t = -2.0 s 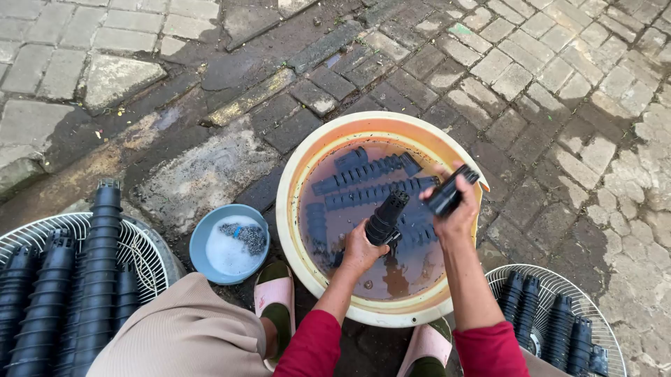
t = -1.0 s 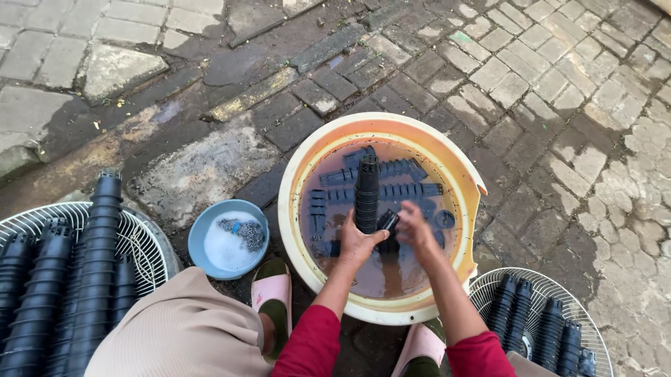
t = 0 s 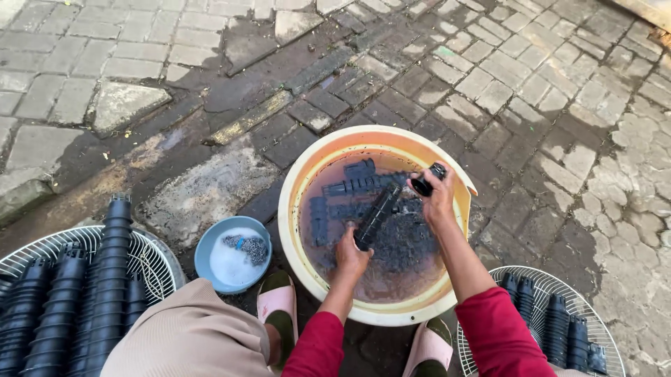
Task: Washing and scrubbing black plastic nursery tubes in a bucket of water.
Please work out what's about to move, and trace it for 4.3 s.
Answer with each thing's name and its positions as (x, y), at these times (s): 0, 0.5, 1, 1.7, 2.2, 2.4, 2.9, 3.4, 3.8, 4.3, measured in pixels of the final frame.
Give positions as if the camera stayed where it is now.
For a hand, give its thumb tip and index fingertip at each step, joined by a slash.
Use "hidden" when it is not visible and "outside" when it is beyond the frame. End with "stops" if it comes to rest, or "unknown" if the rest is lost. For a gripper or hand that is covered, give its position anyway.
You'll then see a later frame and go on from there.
stack of black nursery tubes: (376, 217) (393, 214) (386, 206) (376, 206) (373, 208) (384, 212) (397, 224) (385, 211) (391, 215) (382, 206)
black nursery tube: (429, 179) (417, 172) hidden hidden hidden hidden hidden hidden hidden hidden
black nursery tube: hidden hidden hidden (398, 223) (386, 235) (390, 241) (398, 236) (407, 231) (416, 180) hidden
left hand: (373, 250)/(358, 230) (397, 254)/(383, 229) (391, 239)/(376, 227) (381, 240)/(367, 232) (378, 239)/(366, 226) (381, 240)/(369, 227) stops
right hand: (428, 172)/(440, 163) (411, 171)/(424, 160) (406, 181)/(405, 161) (397, 222)/(396, 206) (391, 226)/(381, 224) (391, 228)/(388, 234) (390, 228)/(385, 236) (411, 222)/(414, 219) (419, 170)/(418, 164) (433, 219)/(438, 212)

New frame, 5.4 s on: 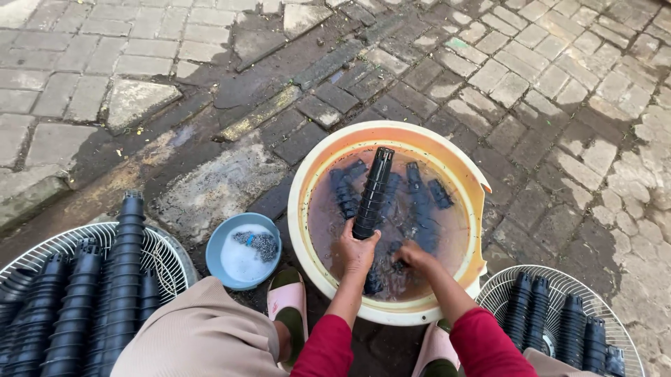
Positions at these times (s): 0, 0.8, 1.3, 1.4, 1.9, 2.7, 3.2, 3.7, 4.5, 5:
stack of black nursery tubes: (373, 194) (379, 193) (362, 189) (357, 190) (365, 186) (376, 187) (373, 187) (386, 190) (388, 188) (398, 180)
black nursery tube: (397, 254) (390, 161) hidden hidden hidden hidden hidden hidden hidden hidden
few nested black nursery tubes: hidden hidden hidden (426, 254) (388, 211) (399, 212) (421, 183) (445, 149) (429, 138) (417, 139)
left hand: (379, 230)/(365, 220) (387, 232)/(374, 220) (374, 225)/(361, 220) (372, 224)/(358, 219) (393, 226)/(376, 212) (396, 234)/(380, 220) (386, 225)/(371, 219) (389, 229)/(377, 221) stops
right hand: (394, 253)/(397, 245) (400, 165)/(399, 132) (425, 247)/(424, 242) (420, 245)/(418, 241) (390, 224)/(388, 207) (406, 202)/(395, 201) (375, 224)/(389, 225) (461, 134)/(439, 141) (438, 134)/(430, 126) (420, 142)/(424, 124)

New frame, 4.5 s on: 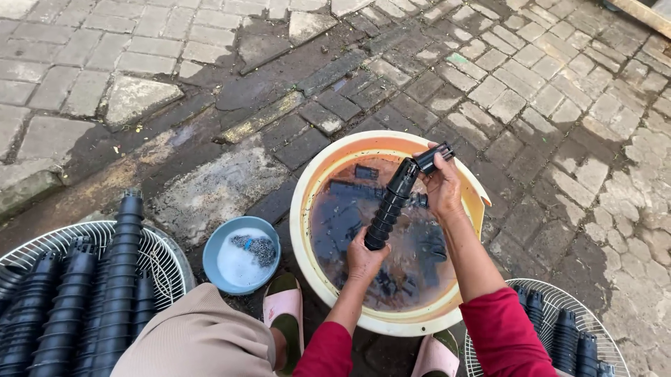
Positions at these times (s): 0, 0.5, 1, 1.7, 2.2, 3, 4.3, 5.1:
stack of black nursery tubes: (390, 205) (400, 198) (387, 197) (377, 194) (372, 186) (393, 191) (447, 163) (401, 40)
short stack of black nursery tubes: hidden hidden (424, 220) (411, 244) (408, 243) (482, 111) (505, 115) hidden
left hand: (390, 245)/(379, 232) (393, 246)/(382, 235) (383, 246)/(370, 234) (381, 240)/(368, 230) (377, 235)/(364, 226) (380, 237)/(366, 224) (409, 243)/(398, 223) (392, 167)/(381, 152)
right hand: (443, 154)/(434, 146) (425, 162)/(429, 144) (393, 270)/(394, 266) (412, 224)/(405, 208) (401, 230)/(406, 214) (456, 142)/(421, 132) (522, 93)/(529, 51) (524, 123)/(537, 93)

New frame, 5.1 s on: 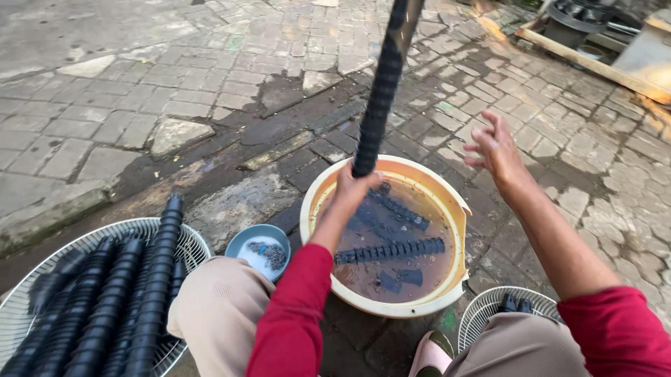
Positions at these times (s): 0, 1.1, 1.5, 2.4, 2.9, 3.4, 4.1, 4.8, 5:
stack of black nursery tubes: (384, 84) (19, 304) (34, 316) (60, 294) stops
stack of black nursery tubes: (390, 250) (390, 250) (390, 250) (390, 250) (368, 235) (372, 232) (367, 237) (397, 159) (374, 188)
left hand: (381, 175)/(372, 165) outside outside (114, 247)/(86, 231) (380, 220)/(368, 219) (361, 227)/(358, 246) (357, 207)/(361, 216) (405, 178)/(395, 162) (387, 200)/(382, 200)
right hand: (475, 132)/(485, 112) (398, 188)/(389, 179) (394, 206)/(388, 199) (379, 213)/(375, 202) (376, 241)/(383, 235) (370, 254)/(366, 257) (370, 269)/(370, 266) (382, 211)/(392, 190) (377, 234)/(380, 209)

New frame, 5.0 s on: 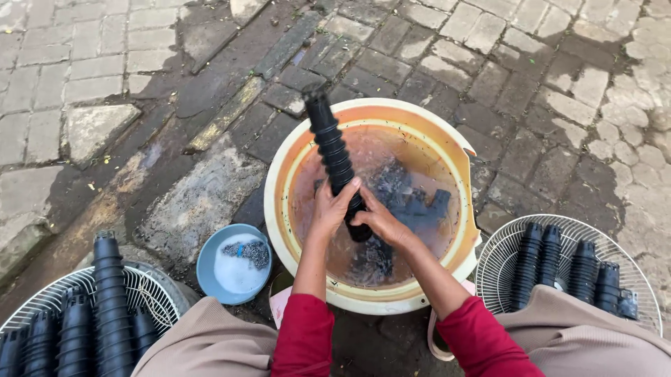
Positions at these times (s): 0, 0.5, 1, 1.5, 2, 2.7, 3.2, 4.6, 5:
stack of black nursery tubes: (338, 165) (338, 195) (344, 195) (354, 186) (355, 179) (347, 182) (349, 184) (356, 178) (364, 183)
black nursery tube: hidden hidden hidden (399, 109) (393, 128) (340, 120) hidden hidden hidden
short stack of black nursery tubes: hidden hidden hidden hidden (399, 241) (399, 241) (407, 251) (367, 144) (332, 148)
left hand: (358, 181)/(352, 177) (354, 208)/(347, 208) (359, 209)/(355, 200) (366, 206)/(358, 193) (366, 204)/(358, 192) (367, 204)/(359, 193) (360, 211)/(349, 203) (366, 211)/(356, 202) (372, 214)/(362, 203)
right hand: (355, 219)/(353, 181) (399, 210)/(393, 218) (381, 195)/(394, 188) (410, 72)/(408, 93) (387, 88)/(373, 84) (405, 111)/(394, 113) (393, 242)/(400, 240) (396, 107)/(408, 73) (392, 89)/(408, 58)

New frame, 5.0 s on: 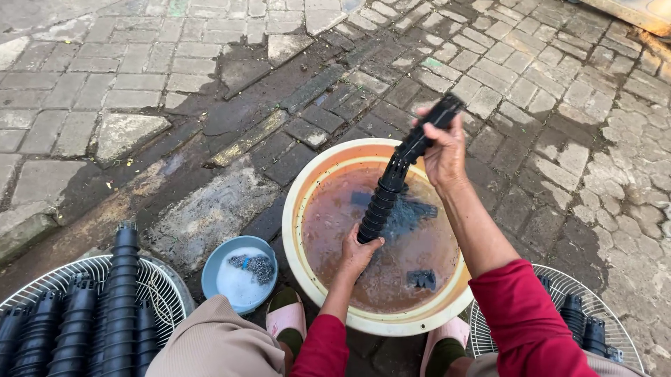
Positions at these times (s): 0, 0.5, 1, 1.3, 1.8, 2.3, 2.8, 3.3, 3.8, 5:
stack of black nursery tubes: (380, 209) (389, 173) (361, 175) (358, 173) (374, 175) (383, 168) (362, 163) (359, 162) (369, 163) (410, 155)
short stack of black nursery tubes: (430, 128) (411, 122) hidden hidden hidden hidden hidden hidden hidden hidden
black nursery tube: hidden hidden hidden (384, 258) (431, 161) (403, 105) hidden hidden hidden hidden
black nursery tube: hidden hidden hidden hidden hidden hidden hidden (412, 235) (420, 173) hidden
left hand: (383, 239)/(375, 229) (385, 234)/(375, 226) (365, 235)/(355, 225) (365, 232)/(357, 222) (374, 239)/(364, 228) (374, 238)/(365, 229) (366, 235)/(355, 228) (362, 233)/(348, 225) (367, 232)/(357, 223) (365, 205)/(354, 177)
right hand: (421, 128)/(435, 107) (412, 139)/(413, 118) (393, 274)/(396, 270) (379, 256)/(379, 245) (422, 164)/(432, 144) (392, 118)/(403, 86) (427, 242)/(424, 234) (407, 242)/(419, 230) (430, 170)/(417, 170) (497, 97)/(478, 98)

